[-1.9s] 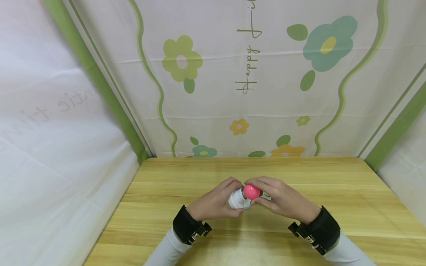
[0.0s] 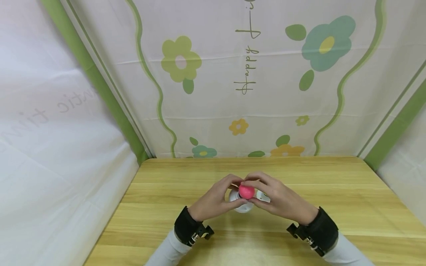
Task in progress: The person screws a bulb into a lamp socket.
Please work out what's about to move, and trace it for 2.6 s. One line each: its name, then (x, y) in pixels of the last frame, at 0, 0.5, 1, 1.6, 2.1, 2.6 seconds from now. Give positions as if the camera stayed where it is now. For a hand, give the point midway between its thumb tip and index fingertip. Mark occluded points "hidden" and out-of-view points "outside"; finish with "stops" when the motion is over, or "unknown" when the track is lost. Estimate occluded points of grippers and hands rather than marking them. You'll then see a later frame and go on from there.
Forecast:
pink light bulb: (246, 191) (244, 192) (234, 185) (222, 181) (221, 185) (219, 188)
white lamp socket: (236, 197) (238, 198) (231, 196) (223, 191) (223, 193) (222, 196)
left hand: (247, 196) (246, 196) (236, 189) (224, 184) (222, 187) (222, 191)

